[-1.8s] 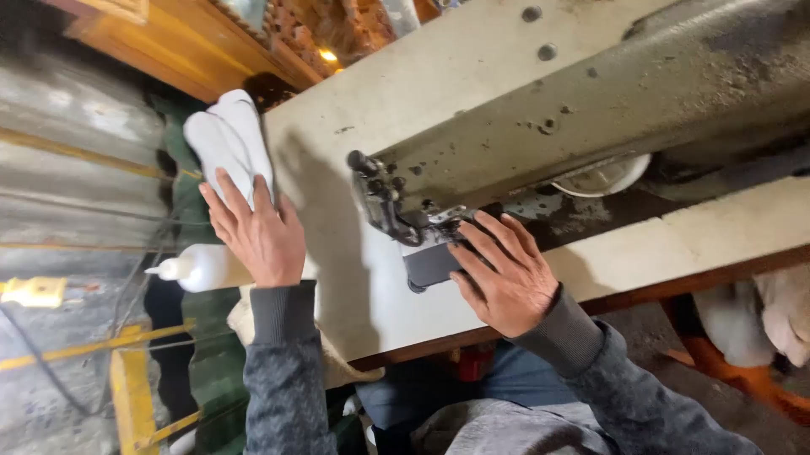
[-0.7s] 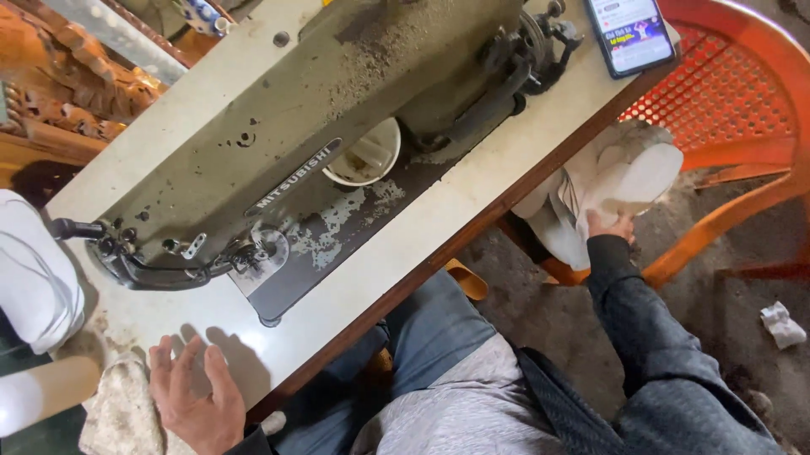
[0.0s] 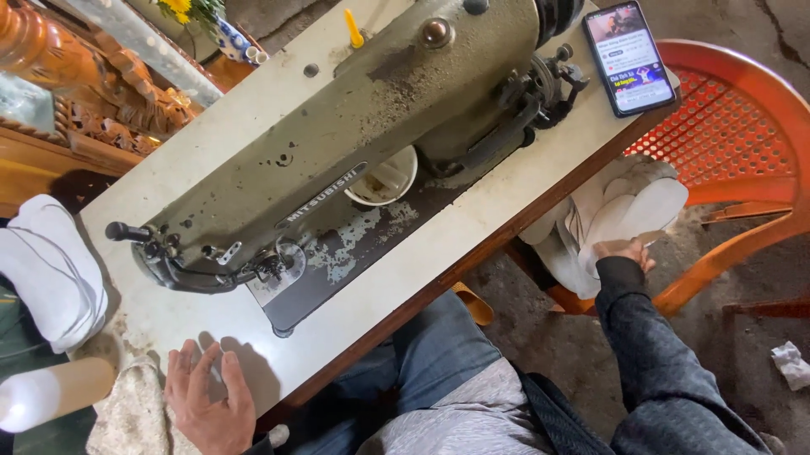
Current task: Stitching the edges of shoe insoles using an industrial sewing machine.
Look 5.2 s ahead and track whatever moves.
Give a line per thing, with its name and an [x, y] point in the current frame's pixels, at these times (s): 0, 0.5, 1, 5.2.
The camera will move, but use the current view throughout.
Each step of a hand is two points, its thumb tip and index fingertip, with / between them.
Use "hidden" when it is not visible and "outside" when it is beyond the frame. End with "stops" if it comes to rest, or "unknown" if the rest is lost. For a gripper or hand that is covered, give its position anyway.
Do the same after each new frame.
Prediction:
white shoe insole: [648, 215] [648, 216] [563, 287] [194, 398]
left hand: [228, 353]/[215, 346] [227, 356]/[214, 348] [228, 363]/[216, 354] [265, 342]/[259, 308]
right hand: [598, 247]/[632, 243] [620, 241]/[619, 244] [605, 270]/[607, 255] unknown

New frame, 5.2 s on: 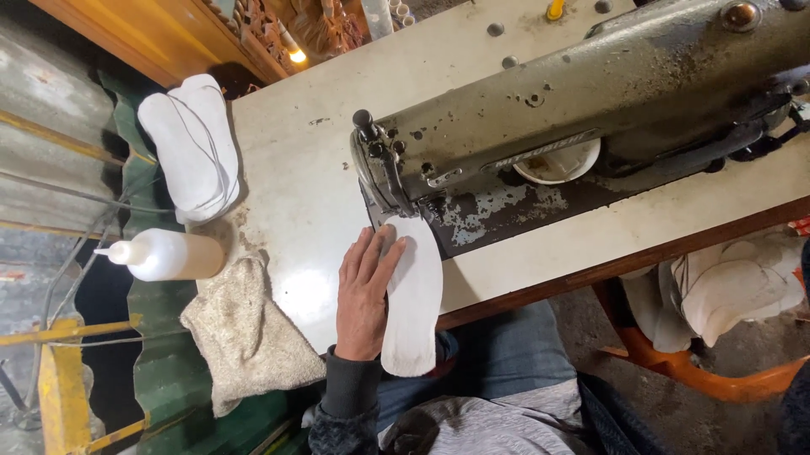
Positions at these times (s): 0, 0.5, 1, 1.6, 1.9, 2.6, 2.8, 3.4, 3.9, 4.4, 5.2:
white shoe insole: [413, 294] [409, 294] [401, 291] [402, 283] [402, 280] [401, 269] [400, 267] [401, 261] [404, 249] [404, 240] [400, 232]
left hand: [399, 273]/[410, 239] [410, 283]/[397, 241] [394, 276]/[397, 241] [427, 350]/[405, 293] [431, 354]/[407, 293] [421, 335]/[404, 289] [421, 333]/[404, 289] [420, 327]/[408, 290] [430, 315]/[418, 279] [406, 283]/[405, 256] [411, 264]/[392, 225]

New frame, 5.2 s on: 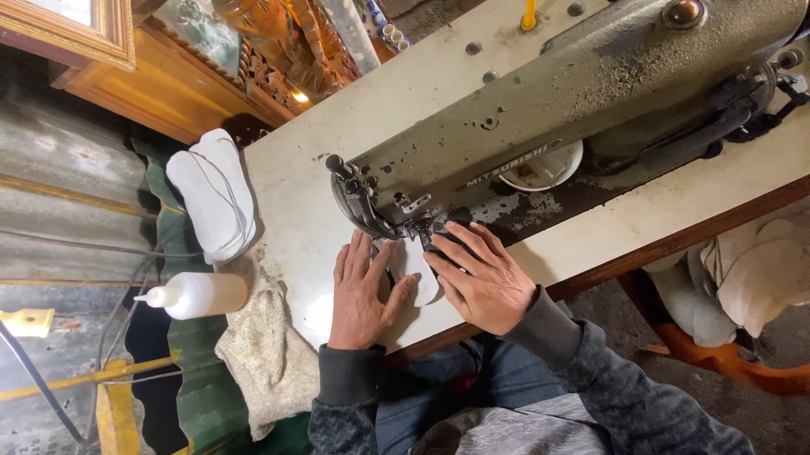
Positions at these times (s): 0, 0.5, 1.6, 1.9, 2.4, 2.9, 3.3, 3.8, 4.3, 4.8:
white shoe insole: [400, 250] [399, 250] [393, 240] [394, 238] [379, 207] [353, 210] [342, 222] [348, 274] [374, 286] [400, 295]
left hand: [413, 280]/[392, 245] [412, 275]/[390, 240] [398, 248]/[384, 221] [411, 264]/[389, 230] [394, 245]/[387, 220] [389, 242]/[377, 215] [393, 251]/[375, 230] [395, 274]/[384, 251] [397, 296]/[392, 269] [430, 359]/[412, 322]
right hand: [440, 275]/[426, 257] [441, 273]/[426, 259] [430, 283]/[425, 256] [428, 283]/[425, 251] [425, 284]/[423, 245] [416, 282]/[419, 243] [417, 281]/[420, 242] [420, 281]/[419, 243] stops

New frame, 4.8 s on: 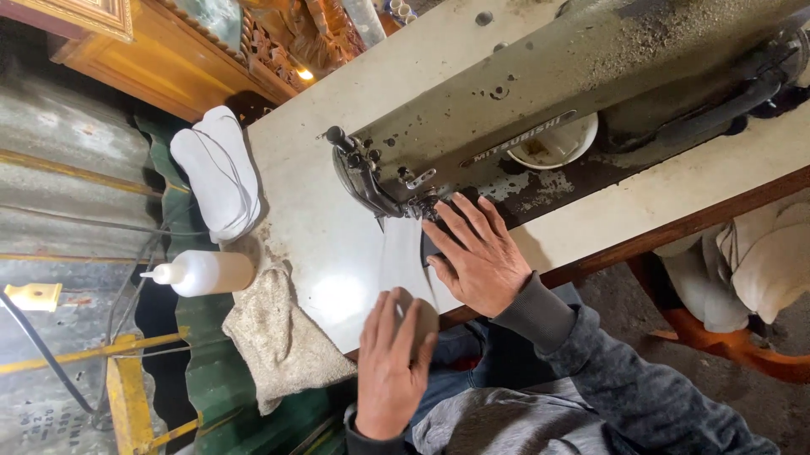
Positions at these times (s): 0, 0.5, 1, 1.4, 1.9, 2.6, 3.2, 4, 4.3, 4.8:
white shoe insole: [404, 272] [421, 270] [421, 263] [419, 257] [418, 250] [409, 239] [401, 231] [396, 224] [394, 223] [386, 205]
left hand: [433, 336]/[415, 299] [462, 351]/[452, 322] [458, 336]/[444, 300] [452, 327]/[439, 294] [442, 316]/[431, 286] [423, 299]/[418, 272] [404, 284]/[402, 259] [410, 265]/[396, 235] [409, 260]/[396, 232] [412, 251]/[392, 225]
right hand: [430, 258]/[424, 221] [442, 253]/[425, 227] [450, 249]/[429, 227] [452, 249]/[430, 228] [451, 249]/[431, 227] [453, 247]/[433, 228] [442, 259]/[431, 226] [435, 258]/[429, 227] stops

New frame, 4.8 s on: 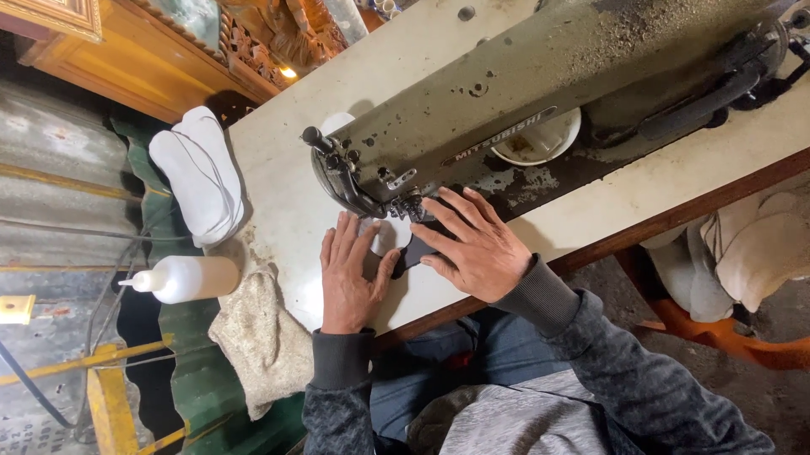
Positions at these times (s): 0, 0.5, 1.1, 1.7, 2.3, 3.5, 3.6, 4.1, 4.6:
white shoe insole: [372, 206] [361, 198] [332, 206] [337, 238] [362, 272] [392, 272] stops
left hand: [399, 252]/[378, 226] [401, 248]/[383, 225] [404, 254]/[390, 225] [402, 260]/[377, 234] [403, 267]/[379, 240] [421, 345]/[407, 313] [421, 345]/[408, 315] [418, 342]/[408, 316] [416, 335]/[402, 309]

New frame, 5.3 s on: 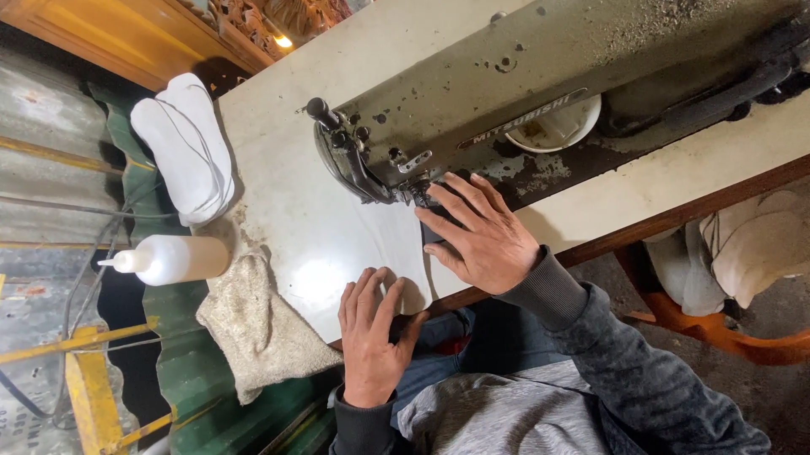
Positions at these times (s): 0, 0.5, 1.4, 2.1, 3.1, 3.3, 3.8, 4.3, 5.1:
white shoe insole: [397, 245] [398, 241] [398, 229] [398, 221] [397, 216] [395, 214] [393, 212] [390, 206] [369, 176]
left hand: [422, 313]/[402, 283] [404, 298]/[405, 273] [407, 272]/[402, 241] [410, 264]/[400, 232] [409, 250]/[392, 215] [410, 248]/[390, 213] [405, 240]/[381, 205] [390, 228]/[379, 196] [376, 206]/[369, 183]
right hand: [429, 247]/[419, 209] [430, 247]/[420, 209] [425, 245]/[422, 214] [423, 245]/[422, 215] [421, 249]/[422, 214] [421, 252]/[422, 214] [419, 260]/[423, 213] stops

